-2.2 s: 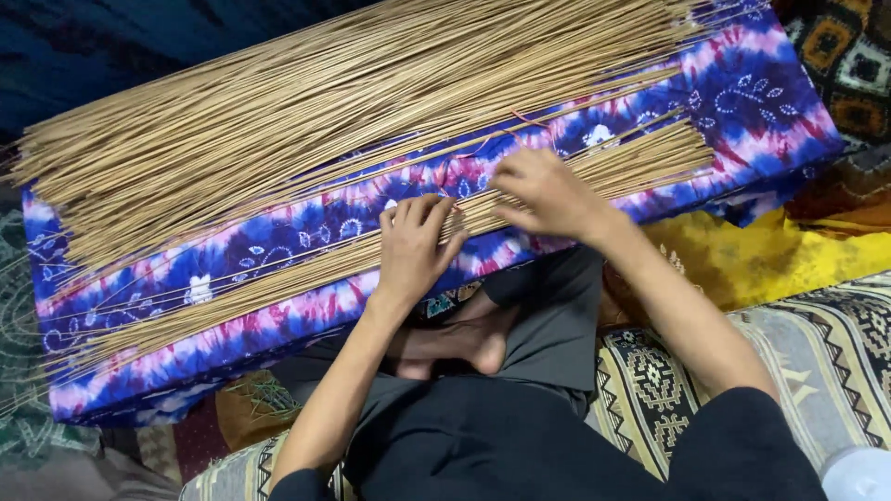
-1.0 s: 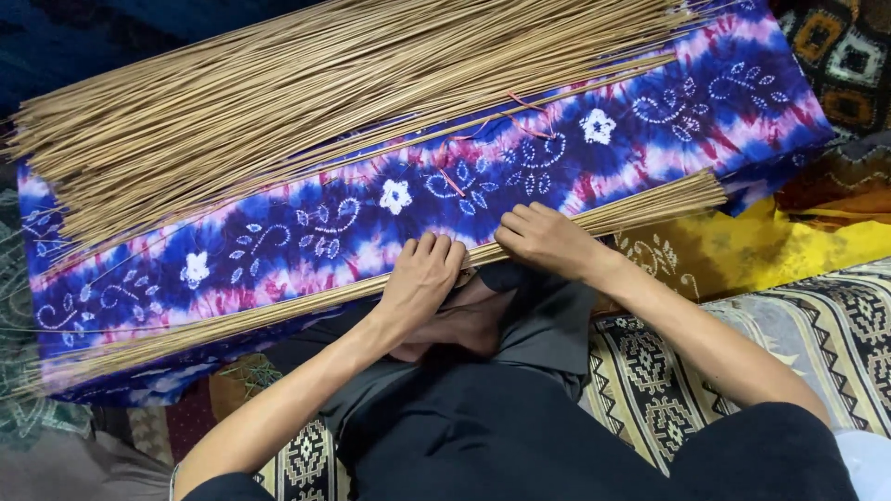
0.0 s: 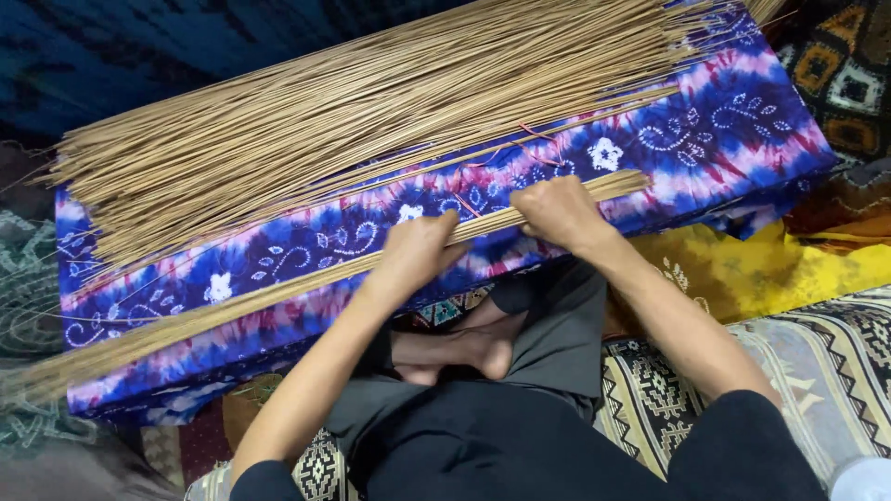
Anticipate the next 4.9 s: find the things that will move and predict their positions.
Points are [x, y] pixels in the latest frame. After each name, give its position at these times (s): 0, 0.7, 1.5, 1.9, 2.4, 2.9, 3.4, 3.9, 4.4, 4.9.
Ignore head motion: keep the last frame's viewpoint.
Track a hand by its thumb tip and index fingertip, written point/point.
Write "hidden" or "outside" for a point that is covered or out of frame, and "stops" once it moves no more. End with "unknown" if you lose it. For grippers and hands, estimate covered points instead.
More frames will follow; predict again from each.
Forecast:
small bundle of thin tan sticks: [320, 277] [322, 284] [300, 289] [296, 294] [293, 292] [301, 292] [292, 305] [306, 270] [282, 290] [292, 324]
left hand: [455, 251]/[444, 237] [478, 250]/[464, 248] [481, 244]/[463, 242] [476, 244]/[465, 246] [477, 240]/[456, 240] [476, 247]/[454, 250] [482, 258]/[460, 263] [528, 221]/[503, 230] [478, 223]/[480, 216] [510, 237]/[495, 231]
right hand: [533, 223]/[529, 207] [661, 128]/[570, 125] [656, 123]/[567, 105] [621, 150]/[600, 140] [547, 200]/[551, 194] [583, 192]/[591, 190] [615, 140]/[563, 116] [587, 175]/[605, 179] [544, 210]/[556, 200] [538, 214]/[544, 206]

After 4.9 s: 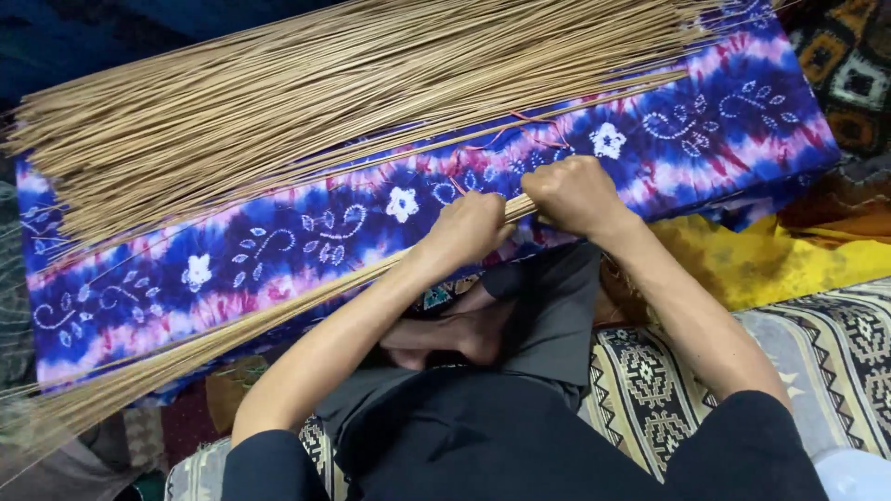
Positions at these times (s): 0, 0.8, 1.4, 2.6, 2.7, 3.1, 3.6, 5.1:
small bundle of thin tan sticks: [278, 312] [294, 304] [316, 310] [332, 310] [332, 313] [321, 330] [284, 342] [261, 291]
left hand: [508, 225]/[492, 218] [497, 219]/[472, 214] [511, 197]/[482, 203] [512, 223]/[479, 217] [513, 225]/[480, 218] [502, 236]/[473, 227] [525, 254]/[502, 251] [496, 218]/[484, 203]
right hand: [536, 201]/[543, 193] [576, 158]/[571, 158] [523, 189]/[531, 163] [658, 109]/[597, 83] [633, 109]/[567, 71] [631, 95]/[571, 55] [515, 242]/[511, 200] [525, 207]/[527, 194]

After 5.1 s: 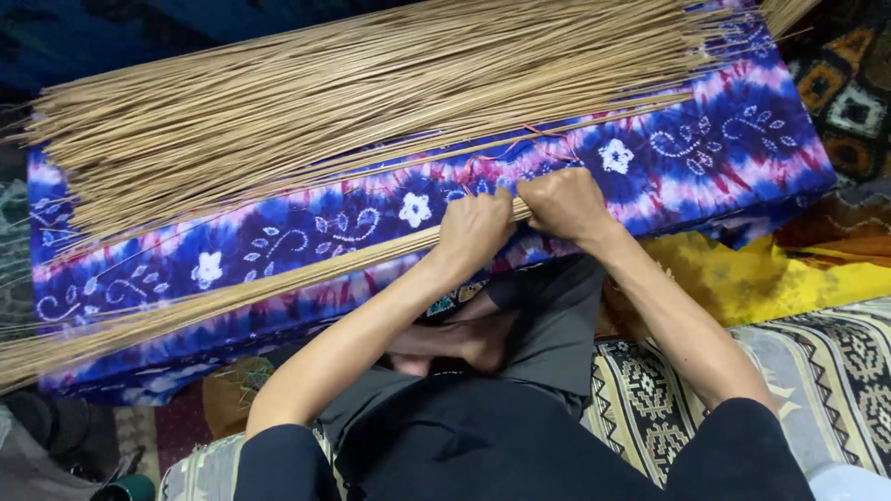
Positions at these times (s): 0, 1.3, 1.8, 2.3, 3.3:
small bundle of thin tan sticks: [271, 287] [264, 269] [279, 270] [286, 276] [302, 280]
thin pink string: [530, 135] hidden hidden hidden [545, 215]
left hand: [506, 224]/[495, 209] [485, 191]/[467, 188] [523, 215]/[481, 200] [508, 234]/[486, 227] [538, 247]/[495, 251]
right hand: [533, 215]/[536, 202] [482, 175]/[473, 141] [539, 196]/[535, 197] [546, 210]/[547, 207] [547, 209]/[545, 210]

